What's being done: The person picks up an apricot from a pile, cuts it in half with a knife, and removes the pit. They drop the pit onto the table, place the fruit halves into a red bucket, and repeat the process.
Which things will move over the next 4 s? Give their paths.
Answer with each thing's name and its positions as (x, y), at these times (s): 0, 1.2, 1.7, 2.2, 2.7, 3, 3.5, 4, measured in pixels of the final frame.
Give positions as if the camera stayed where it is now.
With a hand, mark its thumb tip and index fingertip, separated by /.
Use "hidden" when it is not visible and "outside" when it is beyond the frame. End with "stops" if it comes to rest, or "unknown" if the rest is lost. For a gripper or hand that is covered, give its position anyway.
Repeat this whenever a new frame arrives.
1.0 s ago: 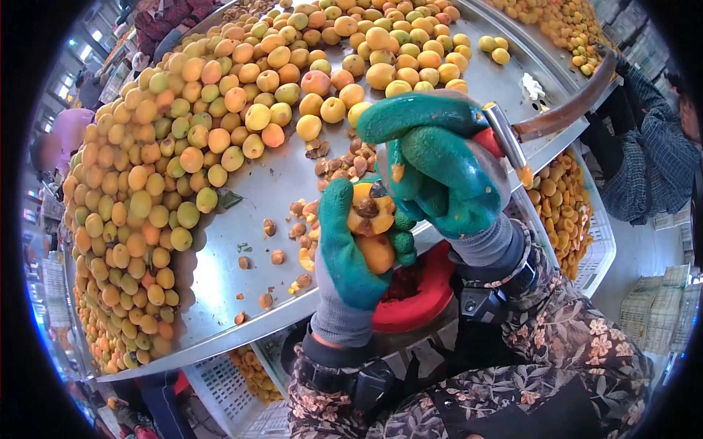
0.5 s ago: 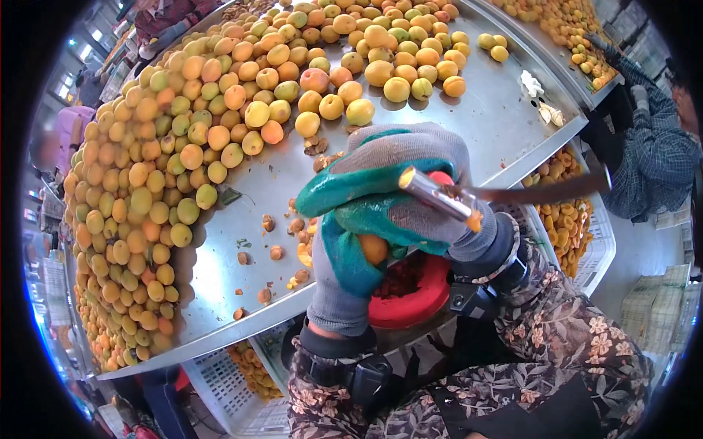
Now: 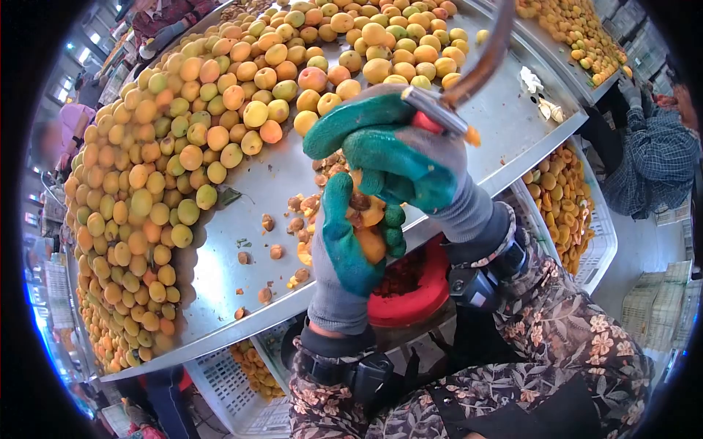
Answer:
red-handled curved knife: (445, 104) (460, 85) (453, 92) (445, 100) (435, 100) (431, 104) (411, 103) (381, 118)
cut-open apricot: (367, 222) (365, 202) (367, 206) (390, 209) (365, 200) (371, 200) (372, 195) (349, 262)
left hand: (360, 199)/(373, 179) (386, 211)/(359, 161) (389, 216)/(367, 173) (392, 216)/(376, 174) (384, 215)/(362, 166) (391, 222)/(371, 180) (388, 223)/(379, 186) (371, 296)/(350, 234)
right hand: (363, 164)/(349, 121) (413, 80)/(380, 75) (396, 112)/(379, 85) (411, 103)/(383, 92) (401, 89)/(378, 87) (401, 80)/(377, 79) (384, 150)/(368, 88) (370, 140)/(362, 106)

